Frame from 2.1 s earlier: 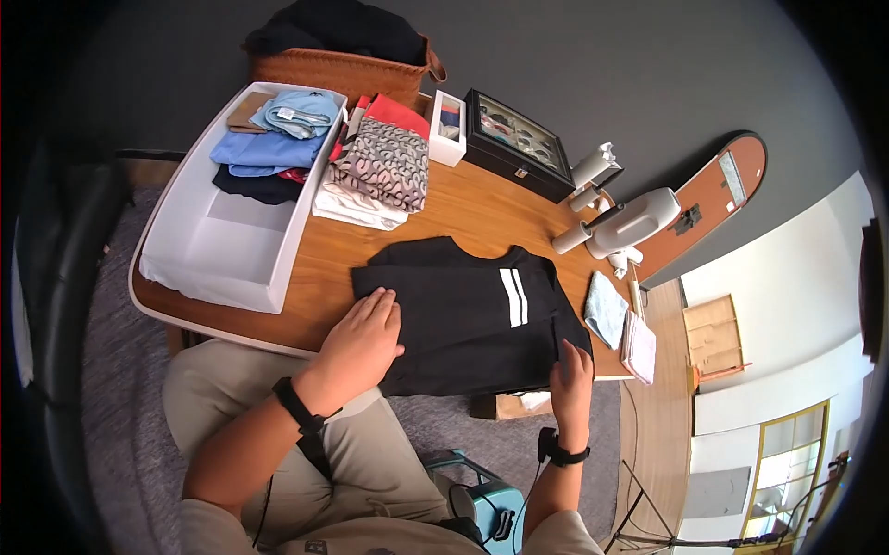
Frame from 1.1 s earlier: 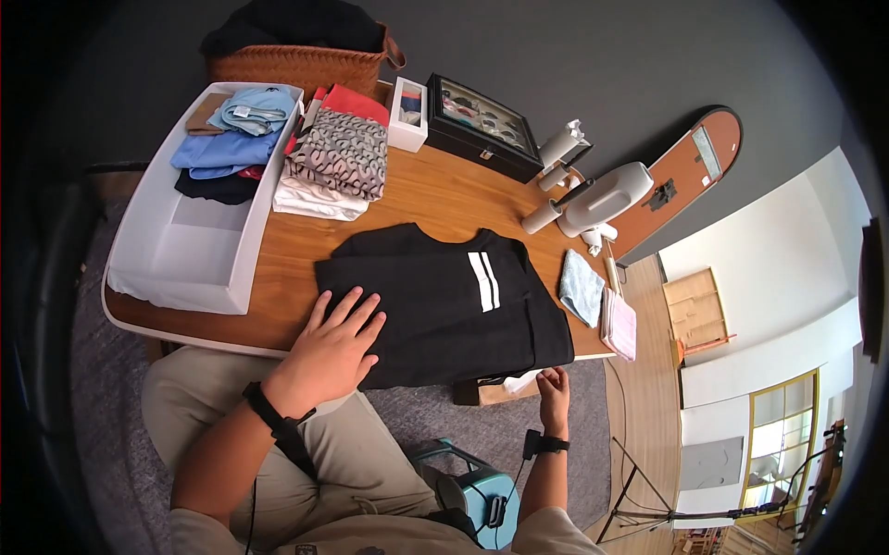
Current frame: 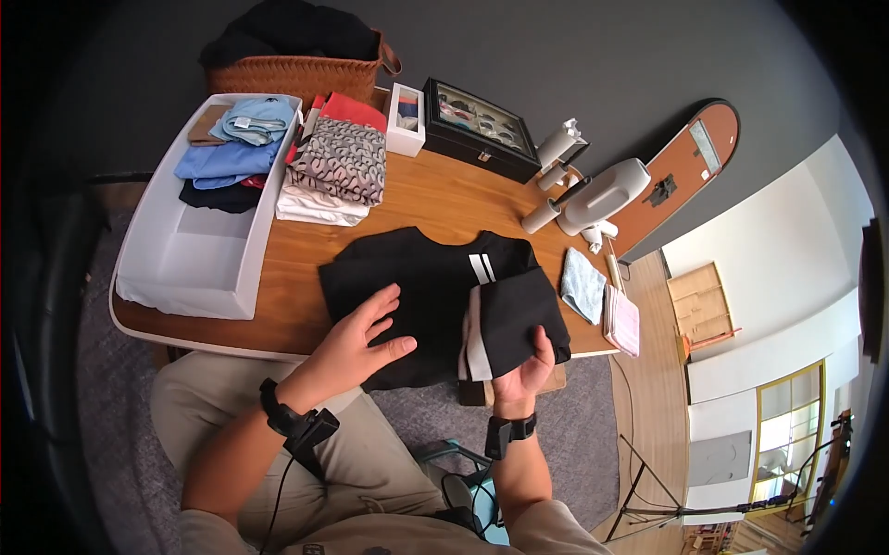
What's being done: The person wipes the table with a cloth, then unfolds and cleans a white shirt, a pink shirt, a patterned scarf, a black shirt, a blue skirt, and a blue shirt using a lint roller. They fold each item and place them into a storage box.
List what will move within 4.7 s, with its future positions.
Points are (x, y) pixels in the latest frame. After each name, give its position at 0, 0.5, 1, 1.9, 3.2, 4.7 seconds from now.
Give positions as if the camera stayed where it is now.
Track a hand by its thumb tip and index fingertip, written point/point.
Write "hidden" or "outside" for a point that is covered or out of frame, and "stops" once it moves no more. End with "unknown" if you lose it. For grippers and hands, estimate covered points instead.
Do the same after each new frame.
left hand: (409, 343)/(398, 287) (410, 323)/(416, 291) (406, 333)/(415, 302) (371, 291)/(379, 284) (351, 267)/(359, 264) (374, 417)/(366, 399)
right hand: (545, 333)/(529, 298) (491, 355)/(487, 306) (515, 299)/(520, 277) (516, 297)/(522, 269) (515, 300)/(514, 278) (535, 388)/(543, 372)

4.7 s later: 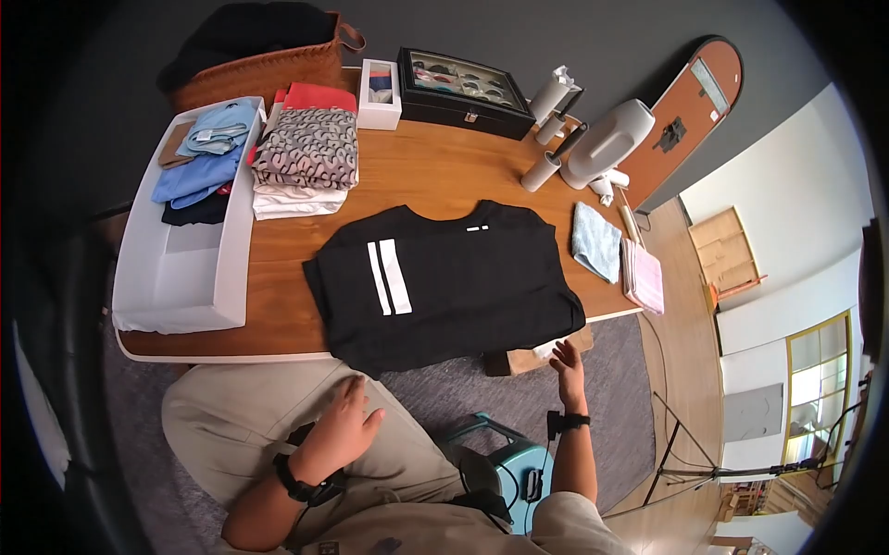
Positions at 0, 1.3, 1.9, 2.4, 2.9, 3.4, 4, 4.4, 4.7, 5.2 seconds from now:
black shirt with white stripes: (444, 287) (475, 338) (463, 318) (470, 331) (480, 331) (486, 334) (467, 314) (462, 322) stops
left hand: (377, 408)/(367, 390) (436, 469)/(445, 451) (386, 451)/(379, 421) (436, 442)/(442, 415) (463, 447)/(488, 438) (466, 417)/(475, 400) (375, 372)/(403, 337) (389, 407)/(415, 360) (382, 403)/(404, 356) (427, 400)/(425, 402)
right hand: (555, 357)/(562, 339) (643, 362)/(636, 353) (614, 361)/(611, 355) (631, 393)/(643, 360) (677, 404)/(702, 355) (690, 383)/(709, 322) (638, 311)/(637, 306) (639, 294)/(635, 292) (616, 295)/(618, 299) (624, 299)/(620, 304)

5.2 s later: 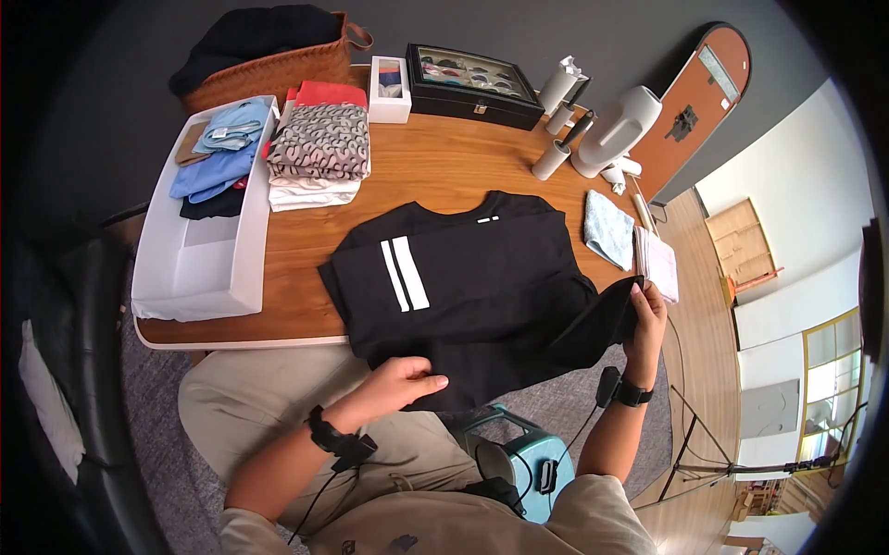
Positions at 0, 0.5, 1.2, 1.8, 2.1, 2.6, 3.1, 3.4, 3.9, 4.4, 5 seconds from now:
black shirt with white stripes: (468, 300) (466, 284) (471, 276) (465, 276) (462, 276) (457, 275) (454, 273) stops
left hand: (439, 383)/(437, 385) (341, 312)/(339, 317) (341, 259)/(338, 269) (346, 238)/(337, 246) (356, 230)/(341, 218) (333, 228)/(326, 219) (339, 243)/(334, 227) (363, 295)/(346, 258) (348, 301)/(349, 295) (393, 320)/(364, 252) (389, 310)/(357, 238)
right hand: (634, 283)/(631, 288) (627, 278)/(623, 275) (598, 221)/(602, 222) (566, 212)/(571, 219) (560, 207)/(568, 214) (562, 201)/(572, 206) (559, 202)/(566, 195) (535, 203)/(532, 183) (540, 188)/(541, 183) (458, 250)/(459, 209) (525, 241)/(537, 208)

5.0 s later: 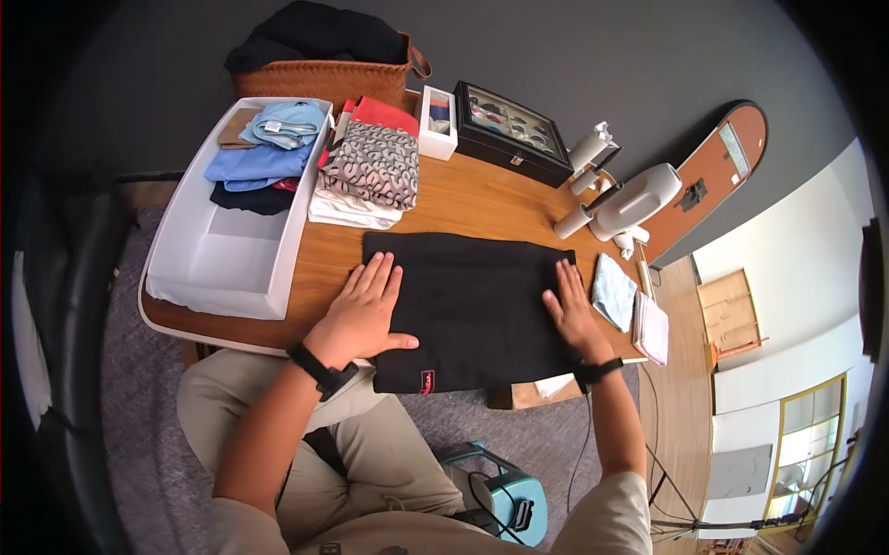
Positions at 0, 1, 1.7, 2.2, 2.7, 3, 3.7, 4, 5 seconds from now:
black shirt with white stripes: (471, 314) (480, 302) (485, 313) (500, 347) (472, 310) (472, 311) (473, 311) (476, 311) (428, 305)
left hand: (415, 342)/(394, 266) (406, 361)/(415, 323) (384, 363)/(400, 341) (372, 269)/(375, 258) (408, 346)/(403, 294) (411, 365)/(407, 307) (403, 327)/(378, 274) (404, 331)/(391, 285) (428, 331)/(436, 305)
right hand: (543, 296)/(557, 266) (542, 371)/(560, 330) (596, 373)/(595, 359) (674, 334)/(674, 323) (571, 311)/(585, 295) (551, 341)/(562, 318) (590, 365)/(585, 365) (586, 365)/(585, 350) (442, 373)/(435, 322)

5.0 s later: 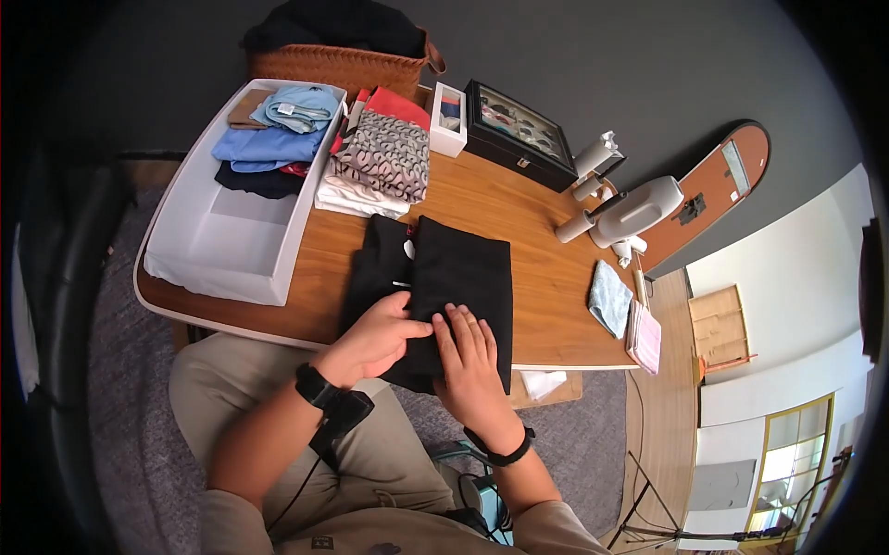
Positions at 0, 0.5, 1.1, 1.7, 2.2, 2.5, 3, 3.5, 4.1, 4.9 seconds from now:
black shirt with white stripes: (433, 298) (460, 308) (447, 304) (439, 301) (439, 303) (439, 302) (438, 304) (435, 302) (437, 310) (439, 313)
left hand: (432, 324)/(440, 299) (443, 332)/(447, 311) (438, 318)/(440, 309) (450, 340)/(455, 321) (477, 390)/(487, 367) (475, 383)/(482, 377) (469, 397)/(476, 378) (451, 412)/(439, 404) (431, 391)/(441, 397) (432, 384)/(431, 370)
right hand: (443, 368)/(441, 316) (571, 345)/(569, 327) (526, 366)/(528, 327) (498, 386)/(495, 348) (503, 238)/(504, 230) (499, 239)/(504, 240) (471, 289)/(479, 249) (475, 306)/(485, 259) (349, 373)/(338, 324) (349, 374)/(348, 342)

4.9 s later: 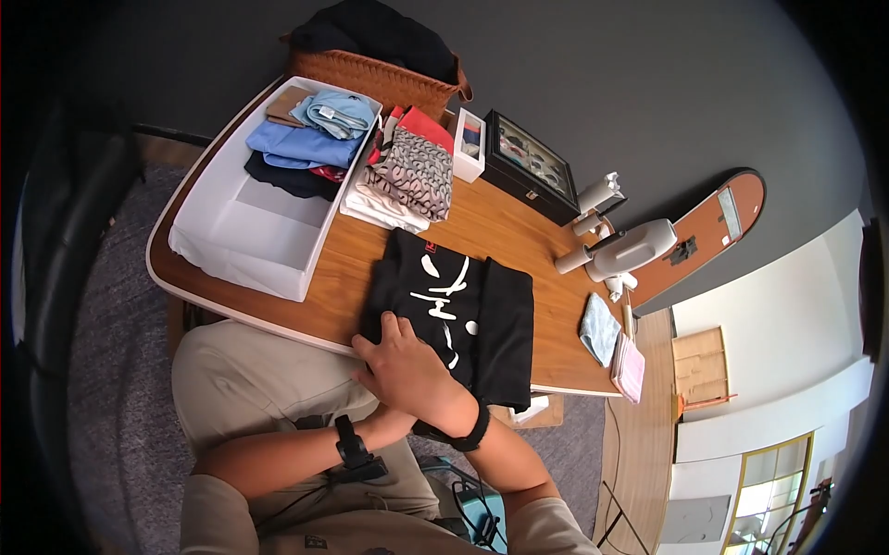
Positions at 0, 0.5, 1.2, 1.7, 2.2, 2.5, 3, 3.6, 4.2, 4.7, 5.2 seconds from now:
black shirt with white stripes: (450, 325) (465, 321) (500, 335) (498, 335) (496, 330) (496, 332) (499, 331) (498, 334) (492, 357) (492, 362) (491, 369)
left hand: (436, 391)/(434, 378) (450, 385)/(441, 355) (445, 373)/(457, 341) (475, 419)/(491, 386) (471, 412)/(482, 396) (469, 413)/(482, 396) (469, 408)/(488, 387) (463, 408)/(483, 390) (450, 385)/(466, 359) (455, 408)/(485, 388) (463, 396)/(479, 381)
right hand: (361, 374)/(364, 343) (426, 338)/(417, 308) (538, 371)/(548, 353) (545, 321)/(554, 305) (532, 262)/(537, 264) (529, 275)/(541, 265) (530, 335)/(543, 323) (499, 324)/(511, 285) (510, 340)/(539, 328) (556, 378)/(547, 357) (532, 397)/(545, 369)

